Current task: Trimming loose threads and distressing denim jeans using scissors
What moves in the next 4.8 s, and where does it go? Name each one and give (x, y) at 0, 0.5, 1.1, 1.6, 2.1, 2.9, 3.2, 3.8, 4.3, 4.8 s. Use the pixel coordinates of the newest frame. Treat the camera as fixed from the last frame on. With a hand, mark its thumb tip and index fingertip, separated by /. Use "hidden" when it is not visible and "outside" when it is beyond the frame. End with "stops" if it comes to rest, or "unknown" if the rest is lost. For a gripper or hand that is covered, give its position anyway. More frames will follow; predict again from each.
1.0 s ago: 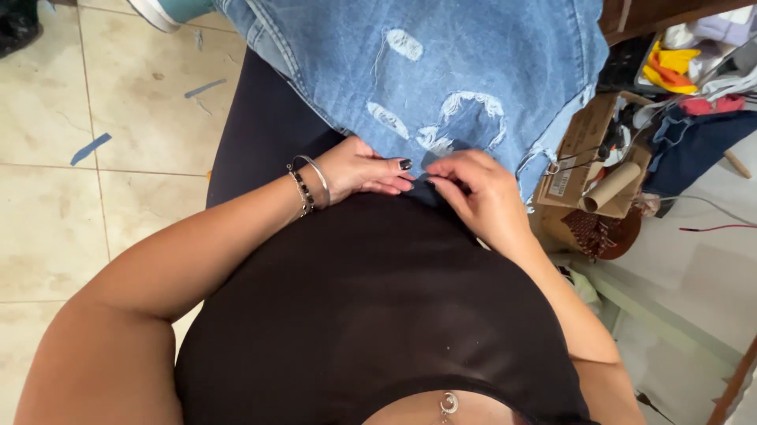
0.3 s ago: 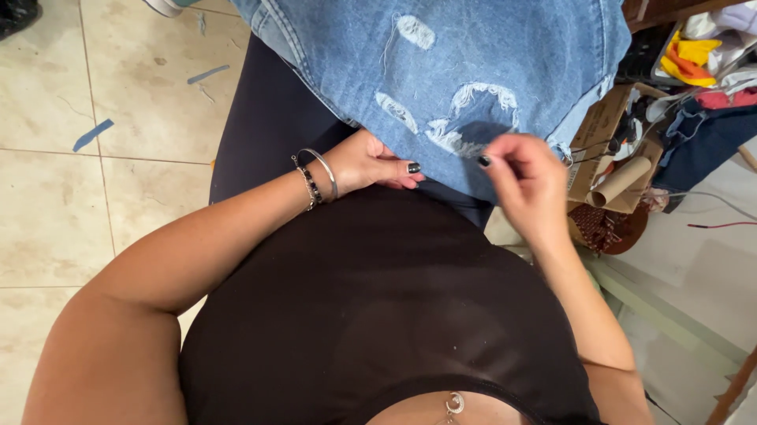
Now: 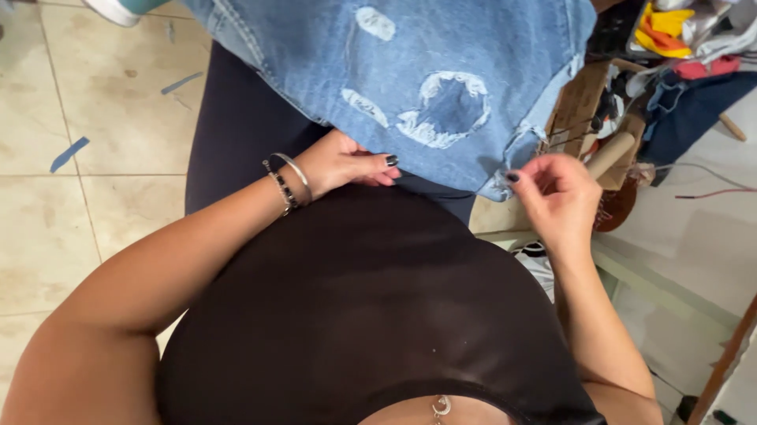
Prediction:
light blue distressed denim jeans: (408, 77) (409, 79) (424, 63) (433, 67) (421, 62) (436, 55) (428, 52) (424, 53) (422, 54) (453, 35)
left hand: (391, 166)/(394, 161) (441, 191)/(447, 187) (483, 220)/(457, 173) (444, 155)/(449, 147) (390, 107)/(408, 106) (437, 132)/(434, 140) (442, 116)/(434, 128) (451, 130)/(429, 154) (443, 124)/(434, 143) (411, 88)/(432, 96)
right hand: (506, 170)/(518, 171) (467, 186)/(477, 181) (505, 201)/(484, 174) (478, 195)/(478, 189) (453, 198)/(452, 189) (498, 103)/(500, 92) (471, 150)/(475, 148) (459, 160)/(461, 152) (480, 151)/(479, 152) (459, 172)/(450, 147)

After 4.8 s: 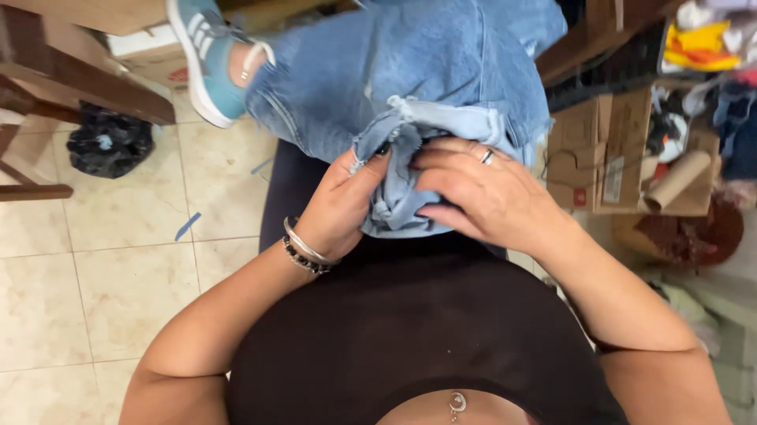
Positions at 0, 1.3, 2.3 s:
light blue distressed denim jeans: (408, 100) (416, 119) (422, 136)
left hand: (388, 139)/(404, 143) (397, 133)/(413, 126) (444, 211)/(441, 161)
right hand: (429, 194)/(422, 176) (471, 209)/(487, 196) (497, 193)/(506, 188)

